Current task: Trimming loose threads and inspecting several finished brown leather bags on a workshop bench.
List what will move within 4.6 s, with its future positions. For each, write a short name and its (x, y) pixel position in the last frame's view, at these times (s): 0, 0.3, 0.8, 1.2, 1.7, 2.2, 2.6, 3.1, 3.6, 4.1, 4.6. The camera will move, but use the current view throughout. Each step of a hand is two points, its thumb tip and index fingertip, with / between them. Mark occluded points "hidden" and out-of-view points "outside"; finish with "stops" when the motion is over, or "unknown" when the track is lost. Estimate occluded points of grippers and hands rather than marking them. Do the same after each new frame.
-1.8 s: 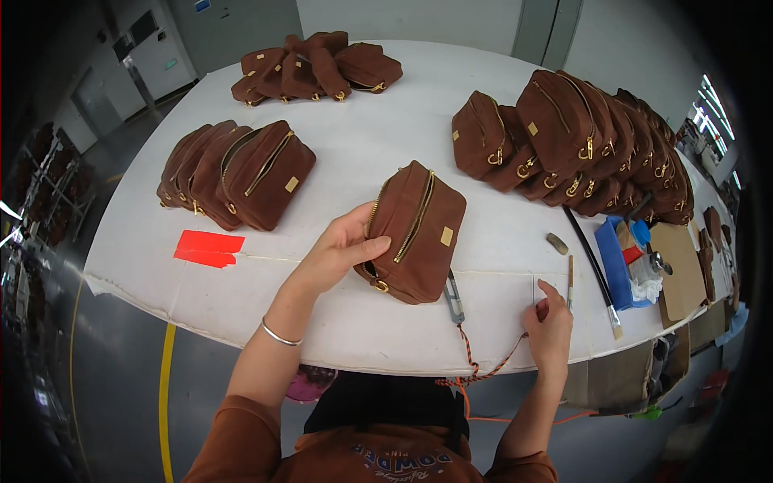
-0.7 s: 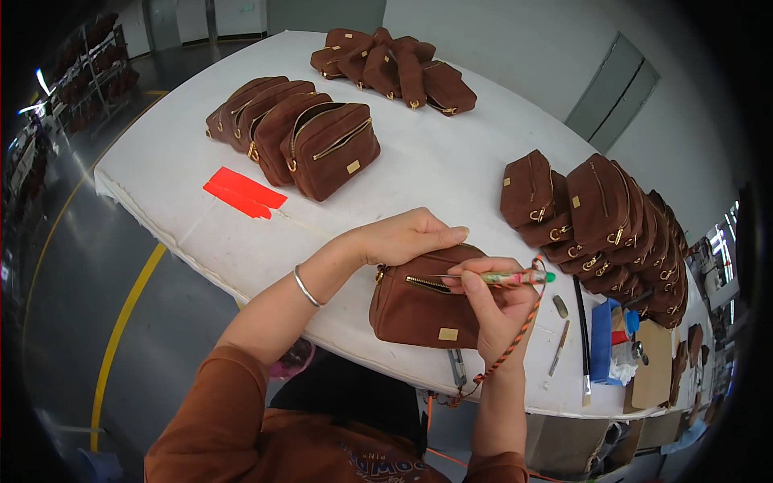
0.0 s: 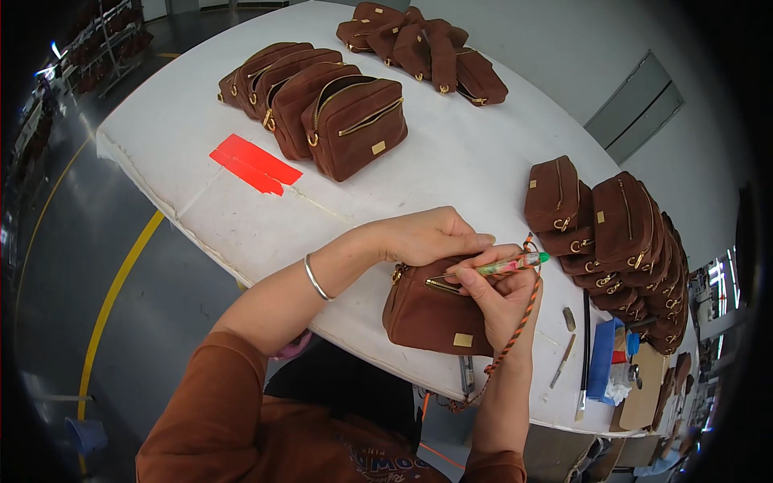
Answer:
brown leather zip bag: (437, 308) (438, 308) (435, 307) (444, 300) (441, 302) (480, 235) (492, 242) (483, 187) (489, 215) (499, 222) (485, 238)
awl with green-capped handle and braided cord: (500, 266) (501, 267) (492, 302) (460, 332) (501, 295) (574, 273) (565, 258) (575, 274) (580, 277) (543, 282) (557, 283)
left hand: (489, 240)/(461, 272) (490, 239)/(462, 275) (488, 240)/(470, 274) (485, 230)/(478, 259) (489, 234)/(478, 266) (465, 179)/(474, 195) (473, 245)/(487, 224) (473, 228)/(481, 193) (481, 238)/(491, 203) (484, 266)/(492, 244) (476, 217)/(489, 218)
right hand: (462, 268)/(476, 261) (461, 269)/(475, 262) (449, 287)/(469, 285) (431, 289)/(442, 293) (461, 280)/(480, 282) (564, 260)/(553, 257) (553, 241)/(543, 223) (562, 249)/(553, 224) (575, 269)/(552, 241) (515, 287)/(491, 293) (540, 263)/(522, 259)

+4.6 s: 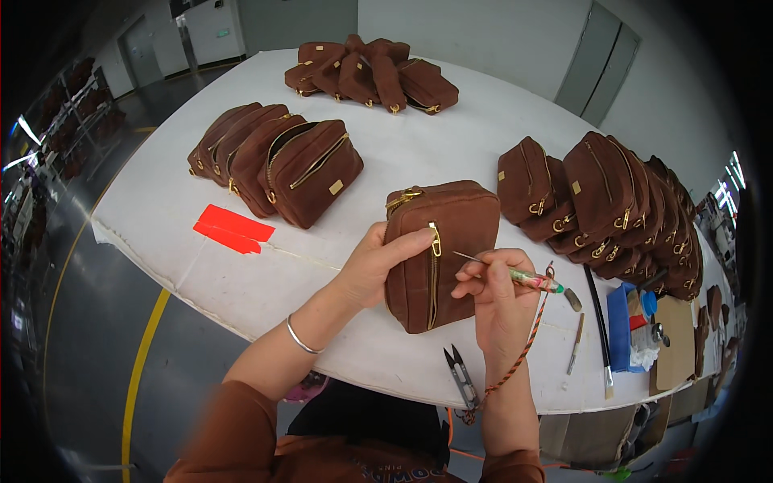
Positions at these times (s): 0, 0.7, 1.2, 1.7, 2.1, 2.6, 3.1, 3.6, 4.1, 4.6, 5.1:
brown leather zip bag: (440, 251) (451, 260) (451, 260) (457, 270) (453, 266) (430, 261) (388, 311) (392, 325) (391, 327) (391, 299) (389, 293)
awl with green-capped handle and braided cord: (522, 277) (519, 282) (502, 311) (484, 324) (471, 326) (516, 307) (532, 271) (503, 278) (501, 287) (548, 235) (525, 285)
left hand: (423, 234)/(440, 230) (445, 255)/(459, 247) (448, 257)/(461, 252) (453, 258)/(468, 258) (442, 247)/(458, 246) (405, 214)/(428, 218) (396, 228)/(404, 252) (419, 255)/(427, 273) (421, 256)/(428, 275) (396, 204)/(409, 227) (394, 199)/(404, 218)
right hand: (500, 261)/(482, 262) (485, 262)/(484, 254) (465, 272)/(472, 260) (459, 269)/(467, 263) (452, 273)/(456, 267) (477, 271)/(489, 266) (502, 267)/(502, 258) (462, 278)/(468, 270) (452, 282)/(459, 276) (508, 232)/(505, 228) (531, 298)/(540, 283)

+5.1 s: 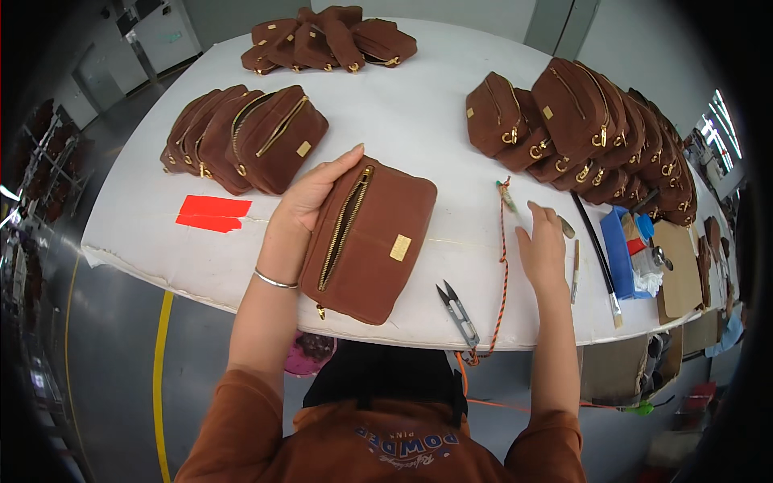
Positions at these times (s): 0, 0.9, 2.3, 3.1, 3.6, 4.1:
brown leather zip bag: (368, 240) (367, 231) (391, 197) (378, 226) (379, 246) (373, 253)
metal thread snips: (458, 314) (492, 233) (427, 277) (490, 282) (477, 280) (458, 286)
left hand: (356, 147)/(370, 163) (322, 146)/(351, 163) (353, 176)/(395, 184) (337, 265)/(329, 276) (339, 309)/(342, 303) (330, 239)/(354, 227)
right hand: (518, 228)/(525, 212) (497, 220)/(498, 196) (394, 257)/(407, 258) (462, 259)/(449, 266) (467, 256)/(456, 231) (456, 268)/(439, 252)

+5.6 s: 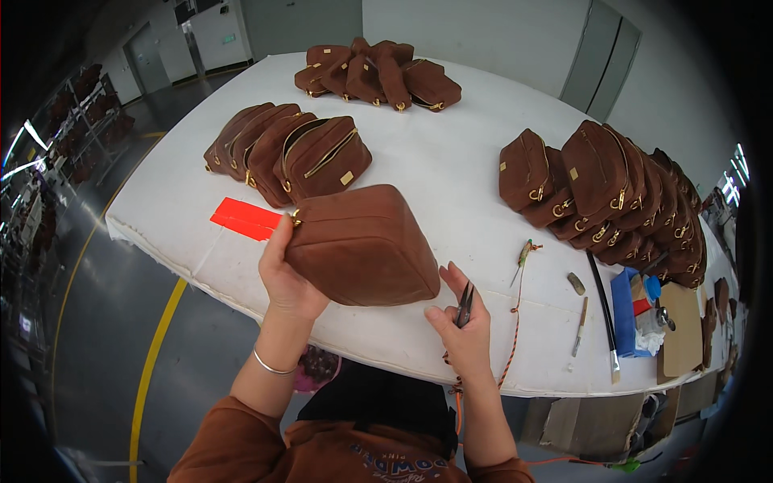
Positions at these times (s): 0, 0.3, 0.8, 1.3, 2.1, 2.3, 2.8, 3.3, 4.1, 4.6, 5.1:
brown leather zip bag: (361, 246) (368, 265) (390, 269) (414, 276) (412, 279) (411, 279) (407, 279) (390, 300) (400, 306) (393, 264) (369, 165)
metal thread snips: (464, 307) (454, 313) (474, 315) (492, 309) (488, 311) (488, 312) (487, 316) (477, 327) (488, 323) (491, 312) (471, 318)
left hand: (280, 217)/(321, 200) (272, 228)/(308, 211) (307, 231)/(340, 225) (390, 278)/(385, 264) (417, 281)/(408, 273) (417, 290)/(409, 285) (414, 286)/(414, 287) (182, 262)/(186, 261) (380, 260)/(384, 267) (377, 219)/(383, 225) (376, 154)/(368, 134)
right hand: (430, 307)/(454, 268) (408, 327)/(434, 280) (431, 317)/(453, 285) (452, 300)/(474, 277) (447, 305)/(470, 281) unknown

